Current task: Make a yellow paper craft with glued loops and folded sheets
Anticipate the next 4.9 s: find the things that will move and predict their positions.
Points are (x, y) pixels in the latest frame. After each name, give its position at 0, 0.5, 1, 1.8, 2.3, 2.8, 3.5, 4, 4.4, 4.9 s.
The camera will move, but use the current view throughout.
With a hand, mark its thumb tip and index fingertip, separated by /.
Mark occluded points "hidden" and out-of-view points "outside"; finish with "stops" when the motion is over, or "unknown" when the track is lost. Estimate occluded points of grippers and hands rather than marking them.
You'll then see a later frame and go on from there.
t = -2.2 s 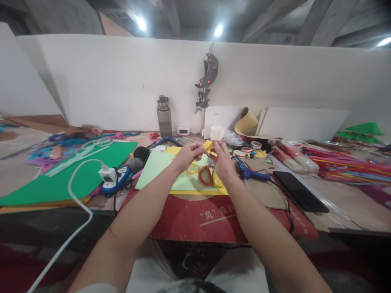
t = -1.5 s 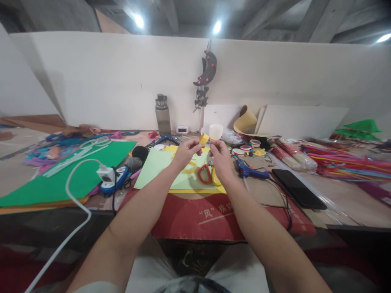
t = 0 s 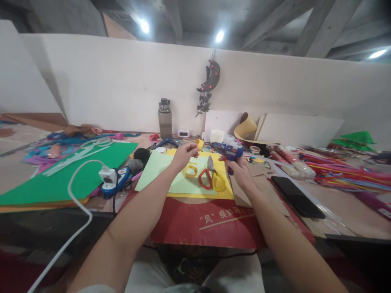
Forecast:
yellow paper loop: (200, 144) (205, 148) (206, 148) (206, 148) (207, 149) (202, 147) (203, 145) (208, 144) (210, 147) (211, 148)
blue hot glue gun: (230, 151) (230, 157) (230, 157) (230, 157) (229, 157) (243, 156) (247, 170) (251, 179) stops
left hand: (201, 149)/(199, 148) (204, 154)/(203, 153) (205, 153)/(204, 154) (205, 152)/(203, 154) (206, 155)/(204, 156) (201, 150)/(200, 152) (202, 149)/(201, 150) (206, 150)/(204, 150) (209, 153)/(206, 153) (209, 153)/(206, 153)
right hand: (228, 161)/(224, 162) (227, 167)/(224, 168) (226, 165)/(226, 167) (227, 165)/(224, 166) (226, 165)/(224, 167) (238, 162)/(234, 166) unknown

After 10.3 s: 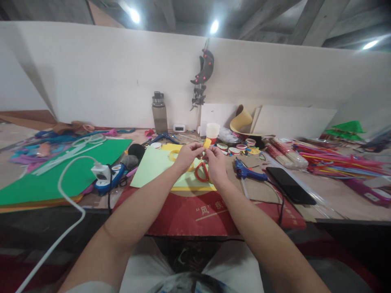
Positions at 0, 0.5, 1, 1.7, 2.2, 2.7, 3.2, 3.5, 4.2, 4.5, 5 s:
yellow paper loop: (208, 143) (206, 142) (207, 143) (198, 140) (196, 141) (198, 143) (203, 144) (204, 146) (205, 145) stops
blue hot glue gun: (245, 171) (245, 171) (245, 171) (245, 171) (242, 169) (241, 168) (234, 155) (227, 154) (229, 157) stops
left hand: (206, 149)/(204, 150) (204, 149)/(203, 148) (206, 149)/(204, 148) (198, 145)/(197, 146) (197, 145)/(195, 147) (198, 148)/(196, 148) (204, 149)/(201, 150) stops
right hand: (206, 149)/(207, 151) (205, 149)/(207, 150) (206, 149)/(208, 150) (202, 147)/(204, 146) (252, 171)/(245, 165) (252, 174)/(246, 167) (228, 162)/(228, 164) (221, 161)/(220, 160) (222, 165)/(228, 172) stops

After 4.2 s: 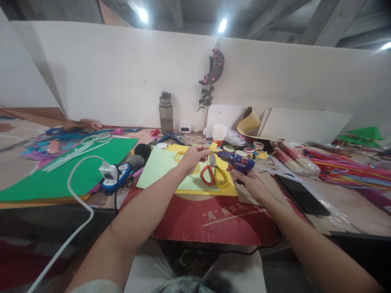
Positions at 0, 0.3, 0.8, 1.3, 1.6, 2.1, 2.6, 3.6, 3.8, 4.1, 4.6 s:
blue hot glue gun: (239, 161) (242, 160) (240, 161) (240, 159) (239, 160) (238, 161) (244, 166) (256, 177) stops
left hand: (213, 151)/(210, 153) (212, 150)/(209, 152) (212, 150)/(210, 151) (215, 150)/(213, 152) (215, 150)/(213, 152) (215, 150)/(213, 151) (216, 151)/(214, 153) (211, 159)/(214, 161) (213, 162)/(217, 164) (210, 153)/(211, 149) (215, 154)/(211, 155)

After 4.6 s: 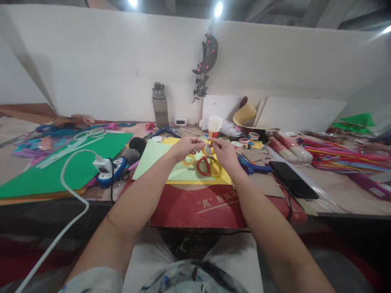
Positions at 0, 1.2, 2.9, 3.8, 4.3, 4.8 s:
yellow paper loop: (207, 144) (202, 146) (197, 144) (201, 150) (189, 135) (178, 130)
scissors with red and yellow handles: (208, 162) (208, 162) (218, 136) (210, 147) (231, 133) (242, 133)
left hand: (208, 145)/(205, 147) (205, 145)/(202, 146) (202, 142)/(198, 140) (207, 149)/(203, 148) (196, 135)/(191, 136) (185, 133)/(182, 131)
right hand: (213, 143)/(207, 140) (205, 145)/(203, 152) (210, 146)/(217, 130) (205, 147)/(208, 138) (222, 135)/(229, 133) (238, 132)/(237, 136)

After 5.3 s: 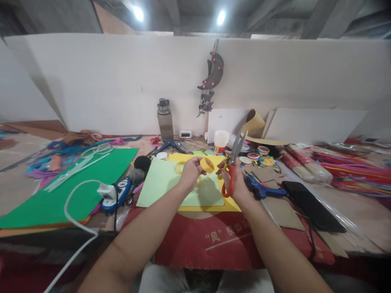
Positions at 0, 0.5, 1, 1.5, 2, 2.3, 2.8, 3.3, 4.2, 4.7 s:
yellow paper loop: (207, 165) (195, 155) (194, 155) (208, 162) (212, 170) (222, 167) (220, 166) (215, 165) (214, 159) (217, 163)
scissors with red and yellow handles: (232, 166) (217, 173) (214, 174) (226, 165) (228, 166) (234, 167) (235, 167) stops
left hand: (212, 163)/(206, 162) (198, 151)/(194, 150) (197, 150)/(192, 148) (211, 161)/(206, 158) (215, 165)/(212, 161) (217, 165)/(213, 165) (219, 166)/(212, 170) (211, 159)/(208, 166) (213, 164)/(211, 164) (221, 171)/(218, 172)
right hand: (219, 170)/(223, 155) (213, 174)/(210, 165) (210, 177)/(206, 170) (214, 168)/(218, 158) (216, 169)/(220, 161) (222, 167)/(227, 161) (223, 164)/(228, 159) (224, 163)/(226, 156) (222, 162)/(222, 160) (222, 163)/(228, 161)

